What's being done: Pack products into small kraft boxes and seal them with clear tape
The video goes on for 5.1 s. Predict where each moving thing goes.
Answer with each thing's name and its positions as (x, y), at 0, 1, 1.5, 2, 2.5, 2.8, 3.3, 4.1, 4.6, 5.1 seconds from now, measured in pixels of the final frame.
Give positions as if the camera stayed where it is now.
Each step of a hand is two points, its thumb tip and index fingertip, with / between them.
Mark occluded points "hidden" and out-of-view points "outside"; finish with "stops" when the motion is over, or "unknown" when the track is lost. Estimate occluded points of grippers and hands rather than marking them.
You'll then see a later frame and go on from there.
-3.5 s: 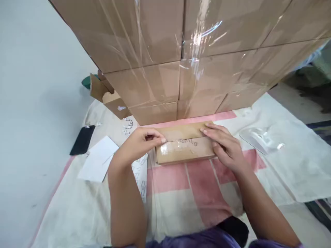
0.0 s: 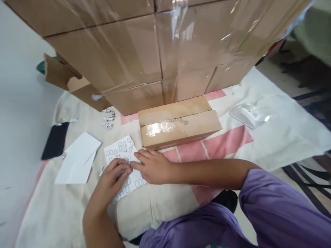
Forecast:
kraft box with handwriting on top: (178, 124) (178, 124) (178, 124) (178, 124) (172, 122) (167, 126) (165, 119) stops
small white label sticker: hidden (126, 169) (137, 164) (149, 165) (223, 113) (210, 130) (203, 123) (201, 123) (198, 125) (195, 128)
left hand: (130, 170)/(131, 170) (123, 171)/(123, 173) (133, 169)/(131, 164) (130, 163)/(129, 157) (151, 103)/(147, 97) (148, 101)/(145, 99) (142, 98)/(141, 98) stops
right hand: (141, 171)/(134, 163) (138, 171)/(131, 164) (140, 169)/(141, 168) (153, 164)/(157, 171) (216, 113)/(219, 119) (207, 130)/(215, 134) (201, 132)/(205, 134) (199, 127)/(203, 130) (196, 129)/(206, 128) (196, 127)/(203, 125)

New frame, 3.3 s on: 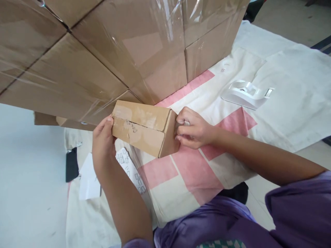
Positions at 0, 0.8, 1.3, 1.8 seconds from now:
right hand: (178, 137)/(183, 137) (175, 132)/(182, 132) (174, 134)/(187, 128) (175, 130)/(185, 124)

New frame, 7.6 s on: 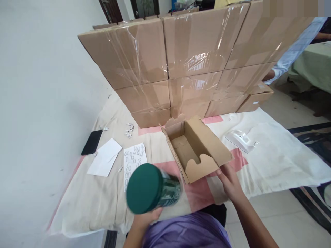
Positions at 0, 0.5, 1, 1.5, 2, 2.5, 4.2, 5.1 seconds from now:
kraft box with notched flaps: (194, 149) (193, 159) (192, 172) (184, 173) (190, 170) (189, 167) (202, 159) (202, 159)
green plastic jar: (153, 189) (163, 168) (177, 138) (186, 147) (188, 149) (179, 152) (194, 160) (194, 160)

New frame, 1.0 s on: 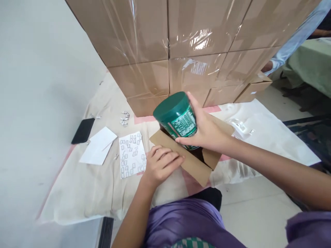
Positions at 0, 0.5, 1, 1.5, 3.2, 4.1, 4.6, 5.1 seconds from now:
kraft box with notched flaps: (191, 157) (183, 158) (190, 155) (189, 152) (201, 145) stops
green plastic jar: (178, 121) (187, 130) (188, 135) (178, 139) (193, 146) stops
left hand: (178, 157)/(184, 158) (175, 160)/(180, 158) (181, 162)/(186, 162) (181, 163)/(188, 164) unknown
right hand: (177, 141)/(186, 91) (187, 150)/(195, 99) (191, 151)/(190, 112) (181, 147)/(176, 128) unknown

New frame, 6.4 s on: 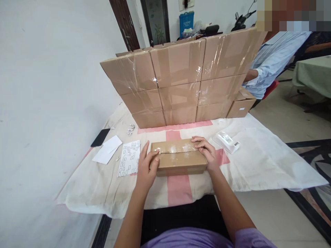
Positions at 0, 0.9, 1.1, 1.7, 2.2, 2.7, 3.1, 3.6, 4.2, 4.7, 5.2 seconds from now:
kraft box with notched flaps: (178, 156) (171, 137) (170, 135) stops
white tape dispenser: (227, 142) (227, 142) (227, 142) (226, 140) (221, 144) (224, 146) stops
strip of clear tape: hidden hidden hidden hidden hidden hidden hidden hidden (226, 151) (167, 155) (152, 126)
left hand: (156, 158)/(158, 153) (172, 143)/(168, 131) (172, 144)/(168, 131) (172, 144)/(167, 130) (171, 143)/(166, 130) (171, 143)/(166, 130) (172, 144)/(166, 129) (172, 143)/(167, 129) (168, 143)/(165, 133) (167, 155)/(168, 155) (149, 124)/(152, 129)
right hand: (199, 147)/(197, 150) (231, 135)/(233, 143) (231, 138)/(235, 142) (232, 138)/(242, 144) (228, 139)/(244, 143) (230, 143)/(246, 149) (235, 145)/(249, 150) (236, 148)/(247, 152) (230, 148)/(232, 156) (168, 158)/(166, 160) (175, 134)/(171, 125)

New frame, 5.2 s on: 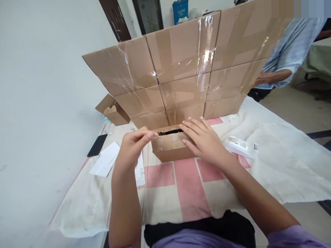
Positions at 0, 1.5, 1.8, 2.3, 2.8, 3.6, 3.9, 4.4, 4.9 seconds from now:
kraft box with notched flaps: (177, 143) (177, 140) (178, 140) (178, 141) (177, 141) (187, 138) stops
strip of clear tape: (157, 134) (167, 135) (166, 134) (164, 140) (160, 141) stops
left hand: (153, 133)/(157, 137) (167, 139)/(166, 125) (169, 132)/(167, 129) (168, 145)/(166, 131) (127, 134)/(126, 131) (132, 162)/(135, 158) (133, 168)/(136, 162) (131, 164)/(135, 163) (130, 163)/(133, 164)
right hand: (185, 141)/(179, 129) (183, 140)/(183, 127) (184, 140)/(182, 127) (184, 140)/(182, 130) (186, 141)/(182, 135) (140, 172)/(136, 164) (142, 171)/(137, 162) (142, 170)/(137, 162) (141, 170)/(134, 163)

